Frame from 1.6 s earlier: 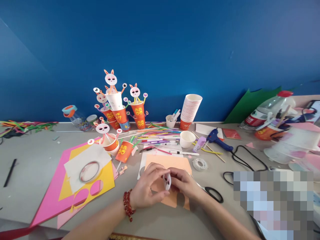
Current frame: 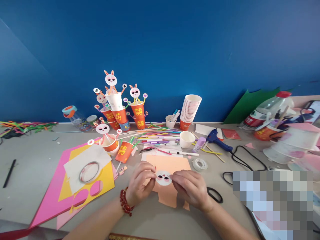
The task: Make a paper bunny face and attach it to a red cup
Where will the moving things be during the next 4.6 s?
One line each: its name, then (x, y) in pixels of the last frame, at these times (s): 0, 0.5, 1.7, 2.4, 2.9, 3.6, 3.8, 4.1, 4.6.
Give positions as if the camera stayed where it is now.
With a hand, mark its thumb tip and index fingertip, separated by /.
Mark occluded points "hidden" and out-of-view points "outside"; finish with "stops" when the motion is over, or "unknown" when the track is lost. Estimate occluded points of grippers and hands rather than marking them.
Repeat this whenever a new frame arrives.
white and purple glue stick: (199, 144) (199, 144) (199, 144) (199, 144) (199, 144) (200, 144) (195, 152) (166, 186) (176, 169)
purple glue stick cap: (202, 141) (202, 141) (202, 141) (202, 141) (202, 141) (202, 141) (194, 146) hidden hidden
left hand: (153, 176)/(157, 178) (155, 172)/(158, 171) (151, 166)/(155, 166) (160, 176)/(162, 174) (161, 180)/(163, 178) (153, 166)/(157, 164) (152, 168)/(156, 158) (166, 184)/(162, 185) (136, 158)/(133, 158)
right hand: (175, 180)/(168, 179) (170, 174)/(169, 178) (172, 174)/(173, 179) (173, 175)/(174, 179) (172, 174)/(173, 178) (201, 146)/(201, 144) (194, 157)/(191, 150) (163, 188)/(162, 190) (172, 170)/(169, 166)

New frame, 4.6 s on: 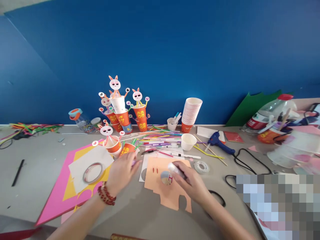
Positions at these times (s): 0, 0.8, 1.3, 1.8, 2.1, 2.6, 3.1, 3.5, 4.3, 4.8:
round white paper bunny face: (166, 177) (166, 178) (170, 176) (169, 174) (168, 173) (163, 164) (167, 167) (169, 167) (168, 166) hidden
white and purple glue stick: (177, 171) (179, 164) (185, 162) (183, 177) (184, 175) (177, 176) stops
left hand: (138, 159)/(135, 159) (169, 185)/(165, 173) (163, 176)/(165, 178) (163, 178)/(166, 183) (162, 175)/(166, 171) (159, 167)/(165, 166) (162, 176)/(171, 168) (165, 176)/(173, 168) (168, 184)/(172, 164) (175, 194)/(173, 167)
right hand: (173, 172)/(170, 168) (177, 165)/(176, 160) (181, 164)/(183, 161) (177, 179)/(178, 177) (176, 176)/(177, 177) (173, 178)/(173, 177) (172, 178)/(171, 176) (172, 178)/(171, 175) stops

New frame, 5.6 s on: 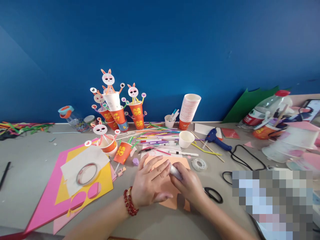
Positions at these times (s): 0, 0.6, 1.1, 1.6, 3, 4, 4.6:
left hand: (175, 198)/(172, 167) (173, 198)/(172, 165) (172, 197)/(172, 165) (172, 198)/(173, 163) (169, 199)/(172, 166) stops

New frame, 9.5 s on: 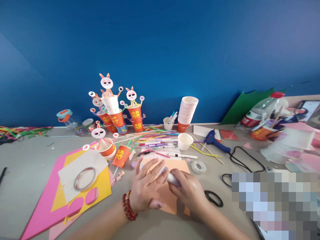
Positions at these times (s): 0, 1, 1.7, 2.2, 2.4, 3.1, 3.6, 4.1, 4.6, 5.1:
round white paper bunny face: (163, 175) (164, 175) (164, 177) (165, 175) (165, 174) (164, 174) (164, 173) (166, 171) (165, 169) (167, 168)

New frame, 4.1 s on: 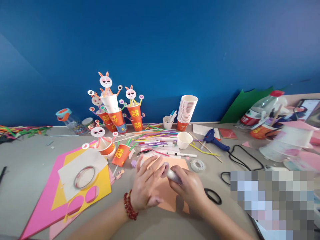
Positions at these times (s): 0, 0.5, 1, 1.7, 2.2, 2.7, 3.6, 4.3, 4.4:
round white paper bunny face: (165, 169) (164, 168) (166, 167) (167, 167) (167, 166) (166, 167) (162, 168) (158, 164) (156, 162)
white and purple glue stick: (174, 177) (173, 176) (174, 175) (175, 174) (174, 175) (173, 176) (197, 162) (200, 148) (200, 148)
left hand: (165, 205)/(168, 167) (162, 201)/(168, 167) (165, 203)/(170, 168) (166, 203)/(171, 168) (166, 190)/(171, 166) (160, 176)/(169, 169) (155, 167)/(156, 170) (154, 164)/(154, 165) (152, 162)/(152, 163)
right hand: (174, 179)/(171, 177) (174, 179)/(172, 178) (174, 178)/(173, 177) (174, 178)/(172, 175) (173, 178)/(172, 176) (172, 181)/(170, 178) (195, 155)/(191, 159) (197, 149)/(200, 150) (196, 149)/(200, 151)

